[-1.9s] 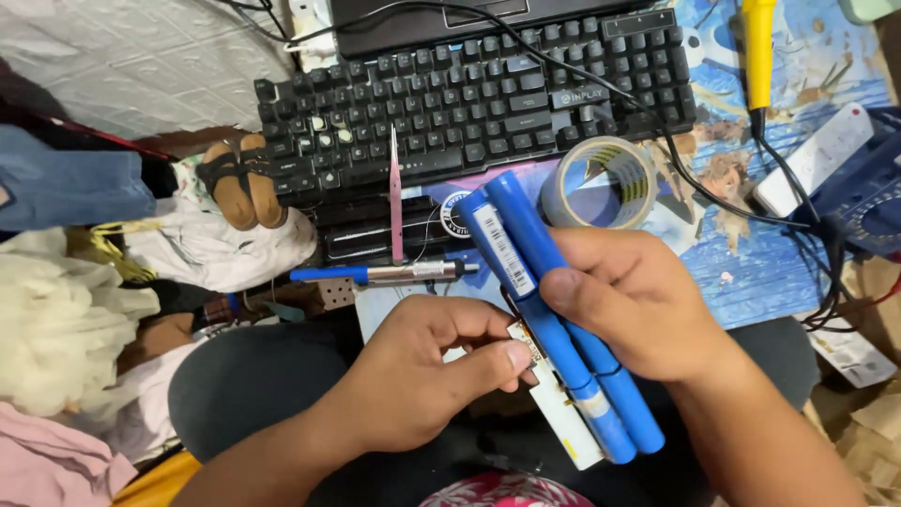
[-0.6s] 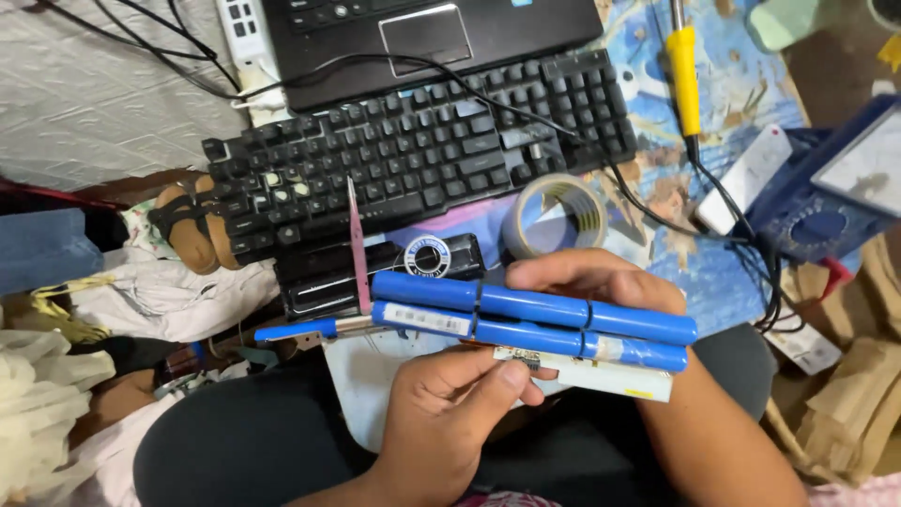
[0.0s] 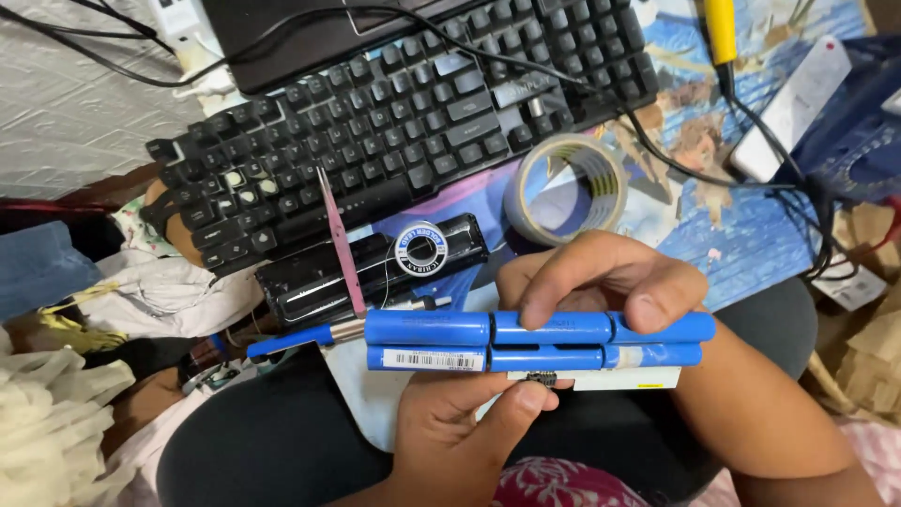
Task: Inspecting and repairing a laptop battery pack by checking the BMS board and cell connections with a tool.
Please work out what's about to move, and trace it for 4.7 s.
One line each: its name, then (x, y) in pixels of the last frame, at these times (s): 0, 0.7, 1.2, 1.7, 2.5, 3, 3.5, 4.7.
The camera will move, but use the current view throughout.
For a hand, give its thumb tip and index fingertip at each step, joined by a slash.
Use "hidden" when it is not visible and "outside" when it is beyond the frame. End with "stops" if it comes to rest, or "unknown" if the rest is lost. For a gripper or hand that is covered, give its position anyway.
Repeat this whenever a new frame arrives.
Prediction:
blue battery cell pack with BMS board: (543, 348) (532, 354) (529, 349) (528, 348) (531, 349) (532, 351) (530, 351) (525, 347)
right hand: (641, 314)/(530, 321) (628, 325)/(518, 326) (626, 315)/(514, 318) (623, 315)/(514, 317) (632, 320)/(514, 321) (632, 322)/(514, 325) (630, 325)/(512, 323) (616, 316)/(506, 314)

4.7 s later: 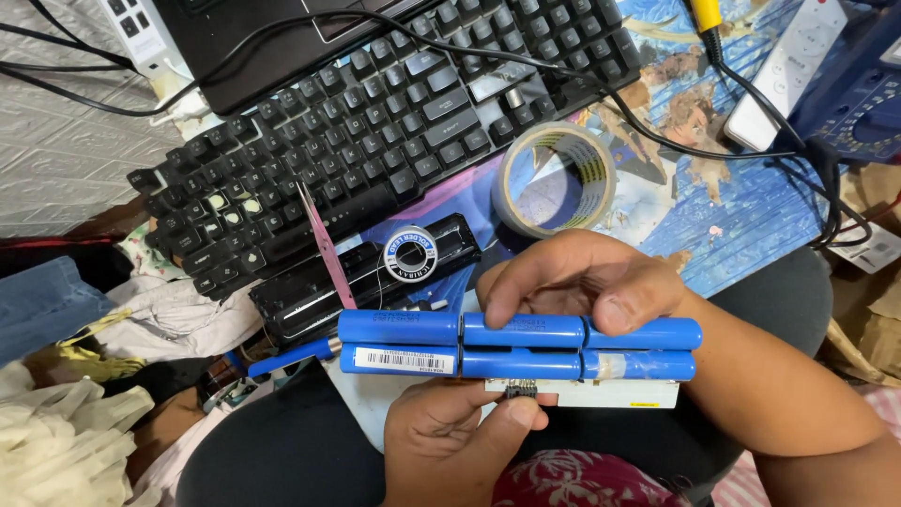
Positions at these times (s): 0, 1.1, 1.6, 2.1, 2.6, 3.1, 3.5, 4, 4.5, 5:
blue battery cell pack with BMS board: (520, 352) (521, 353) (522, 356) (523, 358) (521, 357) (510, 354) (442, 347) (400, 438) (444, 413) (478, 397)
left hand: (532, 395)/(548, 412) (534, 397)/(546, 409) (535, 402)/(548, 415) (534, 402)/(550, 416) (535, 401)/(549, 412) (515, 399)/(527, 390) (453, 399)/(449, 352) (426, 457)/(419, 428) (456, 438)/(450, 432) (491, 427)/(494, 400)
right hand: (605, 317)/(495, 321) (610, 317)/(498, 316) (606, 320)/(497, 325) (614, 325)/(501, 325) (609, 322)/(499, 324) (598, 338)/(494, 320) (531, 453)/(460, 316) (648, 374)/(606, 281) (723, 254)/(717, 221) (340, 257)/(320, 256)

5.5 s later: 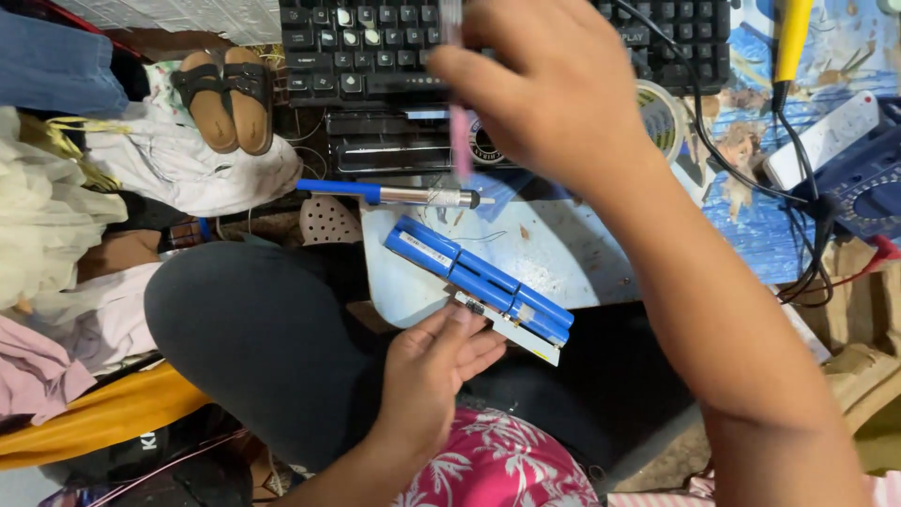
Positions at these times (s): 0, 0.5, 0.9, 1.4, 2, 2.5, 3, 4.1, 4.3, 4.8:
blue battery cell pack with BMS board: (481, 287) (489, 299) (499, 295) stops
pink tweezers: (456, 92) (626, 393) (572, 373) (575, 371) (580, 354) (576, 356) (579, 356) (605, 342) (602, 313) (579, 308)
left hand: (465, 312)/(482, 299) (479, 317)/(493, 330) (492, 318)/(507, 334) (499, 330)/(509, 337) (497, 320)/(509, 330) (497, 320)/(511, 330) (498, 319)/(513, 330) (498, 322)/(509, 338) (499, 323)/(508, 344) (499, 321)/(514, 333)
right hand: (472, 44)/(447, 61) (575, 376)/(591, 363) (543, 356)/(557, 363) (545, 355)/(558, 360) (545, 340)/(560, 343) (546, 346)/(560, 346) (548, 347)/(558, 347) (557, 332)/(556, 329) (561, 318)/(557, 306) (549, 306)/(542, 312)

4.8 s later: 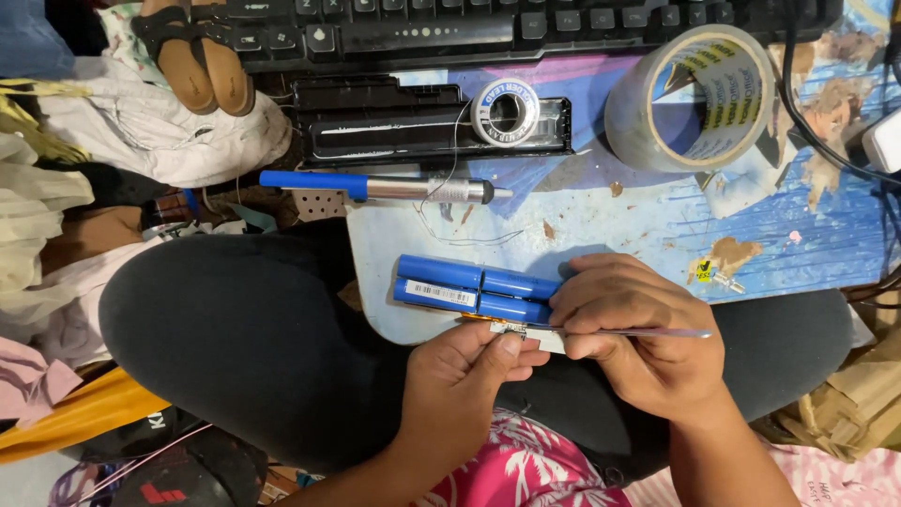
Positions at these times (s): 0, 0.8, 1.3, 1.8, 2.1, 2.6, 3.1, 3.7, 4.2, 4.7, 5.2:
pink tweezers: (617, 332) (616, 330) (618, 330) (604, 307) stops
right hand: (582, 341)/(571, 340) (583, 339)/(573, 337) (582, 338)/(572, 335) (566, 313)/(556, 318) (566, 310)/(556, 315) (565, 312)/(558, 313) (565, 312)/(557, 317) (564, 309)/(555, 308) (564, 311)/(558, 314) stops

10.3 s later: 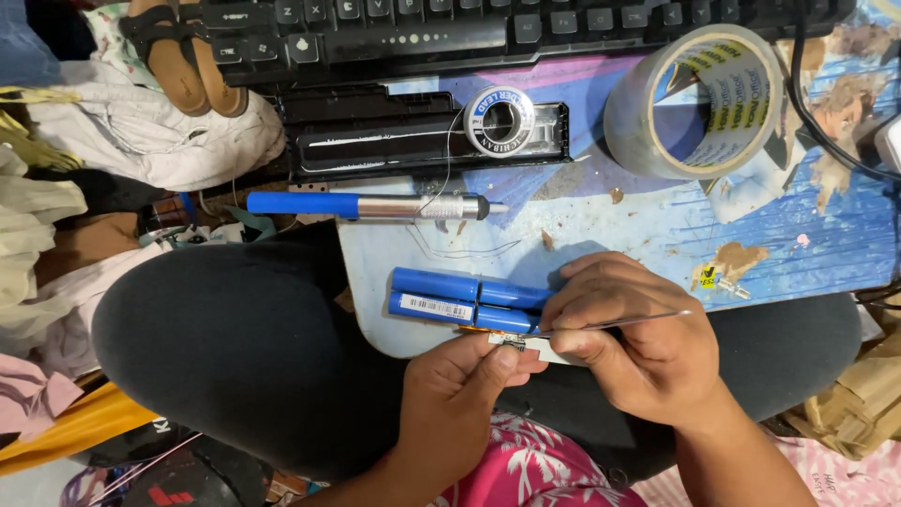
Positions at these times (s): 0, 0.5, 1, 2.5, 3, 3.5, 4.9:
pink tweezers: (607, 325) (609, 328) (609, 329) (605, 326) (571, 304) (575, 312) (588, 320)
right hand: (563, 337)/(563, 334) (572, 336)/(564, 344) (573, 335)/(565, 347) (565, 339)/(560, 337) (548, 324)/(542, 323) (544, 331)/(542, 327) (553, 335)/(548, 332)

